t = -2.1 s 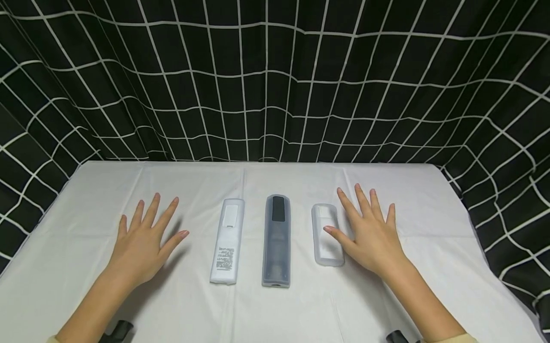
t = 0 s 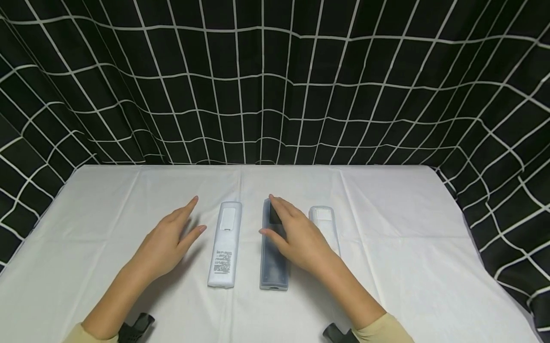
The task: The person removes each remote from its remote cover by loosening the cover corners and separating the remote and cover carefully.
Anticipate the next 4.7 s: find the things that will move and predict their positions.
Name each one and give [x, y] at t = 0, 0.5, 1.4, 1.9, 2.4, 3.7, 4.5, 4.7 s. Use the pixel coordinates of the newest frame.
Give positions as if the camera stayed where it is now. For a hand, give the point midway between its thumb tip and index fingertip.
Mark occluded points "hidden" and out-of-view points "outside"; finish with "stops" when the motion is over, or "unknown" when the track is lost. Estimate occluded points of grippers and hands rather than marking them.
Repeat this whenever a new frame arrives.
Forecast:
left hand: [220, 207] [223, 207] [229, 208] [232, 208] [235, 213] [231, 208] stops
right hand: [279, 208] [269, 208] [255, 211] [254, 210] [254, 213] [251, 210] [252, 206] [252, 205]

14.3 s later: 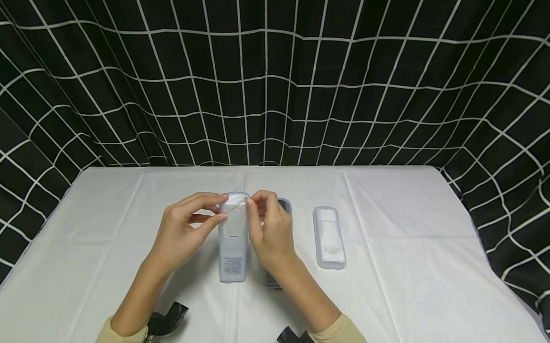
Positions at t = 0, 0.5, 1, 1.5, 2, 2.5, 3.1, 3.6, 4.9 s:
long white remote control: [233, 238] [234, 239] [231, 238] [231, 238] [233, 238] [235, 237] [237, 243] [238, 251] [238, 251]
long translucent silicone remote cover: [233, 240] [234, 241] [231, 240] [231, 240] [233, 240] [235, 238] [237, 245] [238, 253] [239, 253]

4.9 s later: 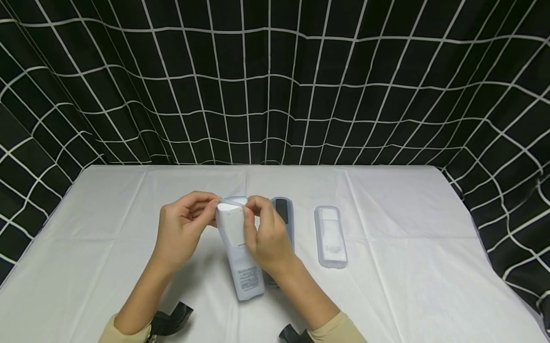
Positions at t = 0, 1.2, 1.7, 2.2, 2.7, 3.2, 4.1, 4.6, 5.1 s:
long white remote control: [241, 250] [238, 246] [233, 243] stops
long translucent silicone remote cover: [242, 252] [239, 248] [234, 245] stops
left hand: [237, 200] [245, 206] [243, 208] [242, 210] [242, 209] [244, 210] [243, 210] [242, 209] [238, 212]

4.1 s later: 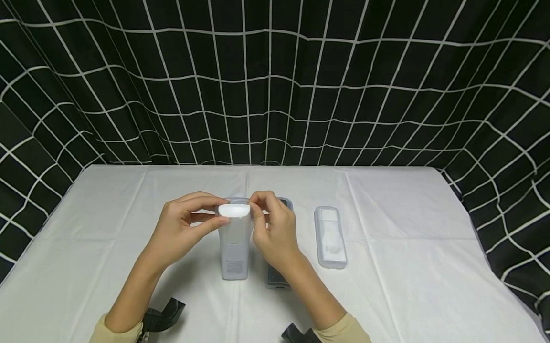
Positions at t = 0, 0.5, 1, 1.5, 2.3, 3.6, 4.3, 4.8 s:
left hand: [244, 211] [243, 210] [238, 212] [234, 213] [229, 230] [230, 233] [232, 231] [232, 237]
right hand: [266, 202] [266, 201] [264, 206] [261, 207] [261, 226] [262, 231] [262, 235] [262, 239]

